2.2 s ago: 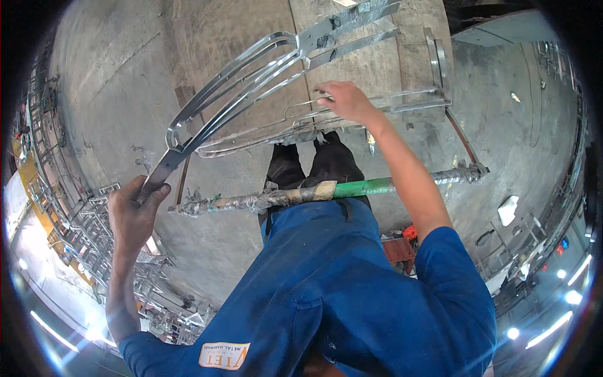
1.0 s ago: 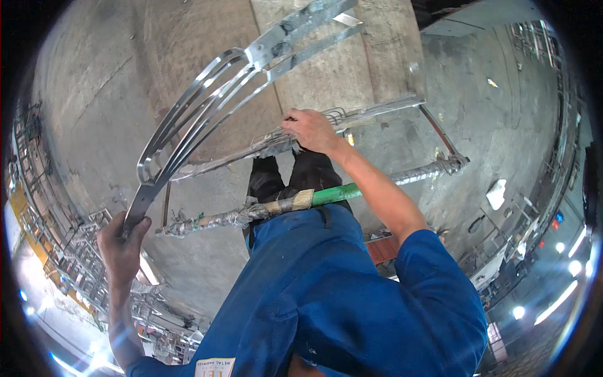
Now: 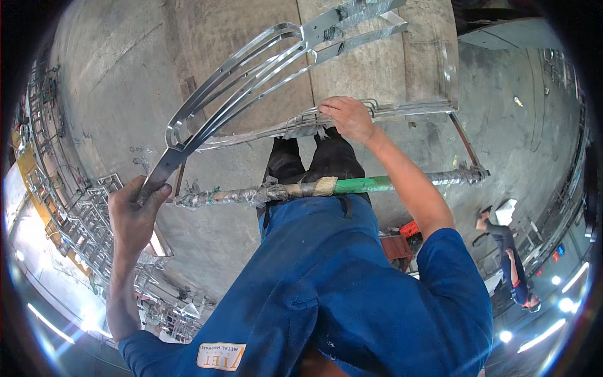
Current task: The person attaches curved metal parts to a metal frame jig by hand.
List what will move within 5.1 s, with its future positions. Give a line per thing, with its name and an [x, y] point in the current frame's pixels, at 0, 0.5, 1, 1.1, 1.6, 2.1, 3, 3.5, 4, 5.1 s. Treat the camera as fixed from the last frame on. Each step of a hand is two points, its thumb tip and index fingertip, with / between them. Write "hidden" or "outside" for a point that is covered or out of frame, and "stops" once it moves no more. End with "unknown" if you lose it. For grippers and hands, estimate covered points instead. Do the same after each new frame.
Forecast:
bundle of curved steel frames: [271, 60] [281, 67] [283, 137] [291, 146] [312, 98] [306, 49] [314, 77] [304, 81] [300, 68] hidden
left hand: [166, 188]/[159, 186] [166, 192]/[157, 194] [187, 220]/[172, 223] [193, 227]/[179, 231] [214, 157]/[199, 159] [212, 78]/[206, 73] [239, 92]/[230, 84] [242, 97]/[229, 90] [229, 88]/[214, 86] outside
right hand: [331, 116]/[322, 108] [406, 47]/[399, 45] [427, 92]/[378, 89] [435, 98]/[384, 92] [438, 70]/[414, 66] [400, 51]/[382, 38] [399, 89]/[379, 75] [405, 83]/[379, 74] [364, 62]/[356, 58] unknown

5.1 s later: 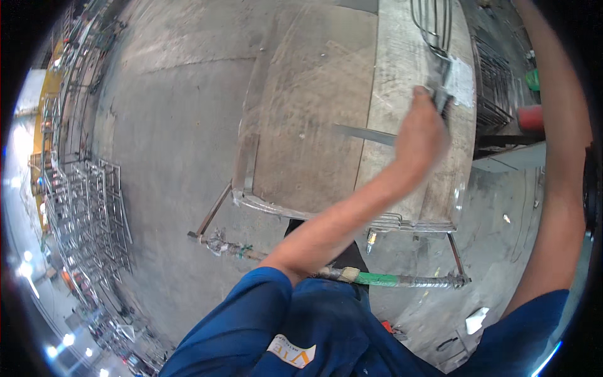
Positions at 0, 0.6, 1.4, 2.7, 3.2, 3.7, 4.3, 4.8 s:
bundle of curved steel frames: [435, 24] [341, 98] [347, 152] [341, 151] [350, 152] [346, 150] [357, 146] [368, 152]
left hand: [437, 103]/[420, 97] [461, 140]/[457, 127] [445, 158]/[429, 160] [430, 157]/[422, 170] [324, 161]/[322, 167] [238, 159]/[233, 150] [243, 156]/[239, 149] [247, 155]/[244, 153]

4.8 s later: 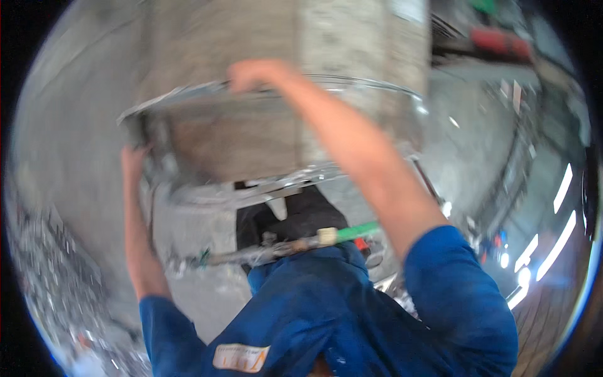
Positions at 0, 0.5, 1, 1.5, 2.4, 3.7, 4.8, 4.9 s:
bundle of curved steel frames: [292, 85] [288, 83] [269, 80] stops
left hand: [147, 149]/[144, 147] [137, 151]/[133, 149] [111, 160]/[108, 160] [303, 219]/[302, 203] [439, 215]/[444, 209] [470, 120]/[466, 116] outside unknown
right hand: [232, 93]/[237, 90] [263, 98]/[261, 85] [370, 149]/[376, 133] [389, 247]/[390, 244] [373, 248]/[369, 248] [462, 98]/[459, 97] outside outside

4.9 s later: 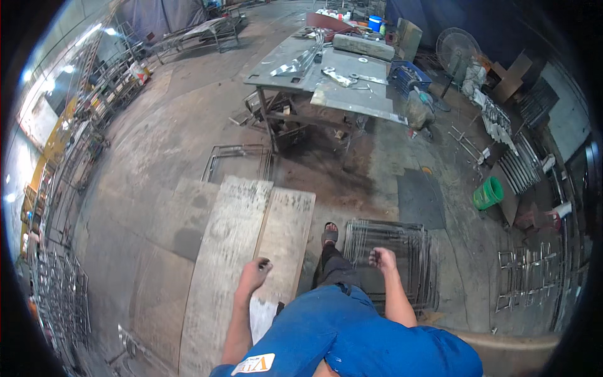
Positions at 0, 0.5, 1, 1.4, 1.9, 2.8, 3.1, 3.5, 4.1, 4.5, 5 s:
bundle of curved steel frames: [311, 54] [311, 54] [311, 54] [311, 54] [311, 54] [313, 56] [307, 52] [294, 36] [278, 27] [281, 26] [311, 43]
left hand: [270, 263]/[266, 260] [315, 177]/[312, 177] [317, 145]/[314, 145] [294, 70]/[292, 71] [309, 47]/[308, 51] [318, 54]/[318, 55] [310, 50]/[311, 51] [296, 33]/[297, 34] [279, 25]/[280, 28] [278, 24]/[280, 28] [291, 42]/[291, 49]
right hand: [377, 247]/[374, 247] [384, 191]/[384, 193] [378, 159]/[377, 160] [351, 111]/[349, 112] [331, 90]/[331, 93] [315, 99]/[317, 102] [317, 91]/[320, 93] [320, 80]/[321, 81] [314, 72]/[316, 74] [314, 28]/[311, 32] [348, 38]/[345, 40]

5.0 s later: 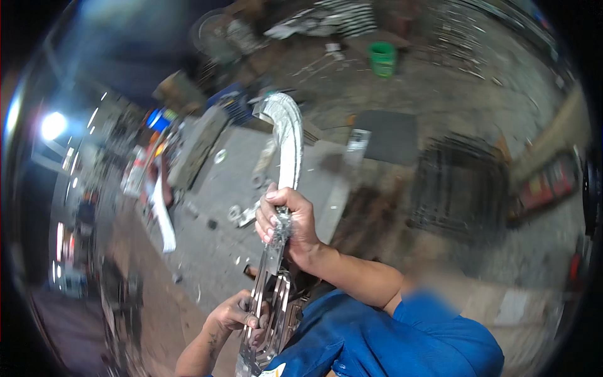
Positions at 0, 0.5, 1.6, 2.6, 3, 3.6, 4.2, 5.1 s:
bundle of curved steel frames: [270, 287] [454, 286] [533, 252] [543, 302] hidden [534, 354] [510, 374] [512, 363]
left hand: [254, 324]/[263, 319] [359, 260]/[356, 255] [476, 188]/[490, 195] [552, 270]/[550, 280] [560, 292]/[557, 300] [549, 331]/[545, 335] [529, 356]/[526, 358] [526, 346]/[525, 349]
right hand: [273, 192]/[276, 203] [488, 189]/[481, 198] [548, 292]/[543, 290] unknown

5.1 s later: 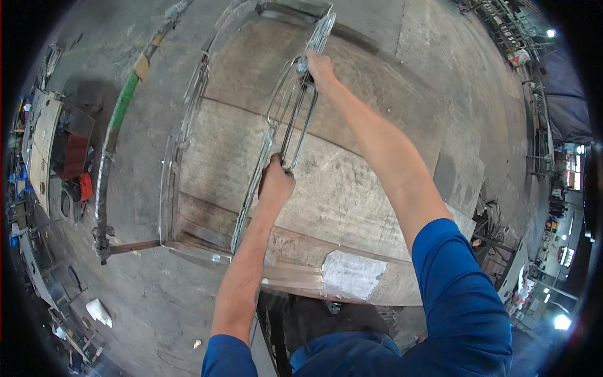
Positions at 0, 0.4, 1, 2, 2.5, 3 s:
bundle of curved steel frames: [297, 123] [301, 135] [293, 144] [281, 119] [281, 119] hidden
left hand: [287, 171]/[280, 157] [292, 189]/[280, 166] [234, 275]/[227, 268] [255, 300]/[252, 296] [279, 307]/[279, 305] [346, 300]/[340, 294]
right hand: [307, 52]/[303, 63] [316, 36]/[311, 52] [267, 228]/[271, 216] [278, 230]/[282, 206] [428, 277]/[428, 273] [402, 344]/[401, 343]

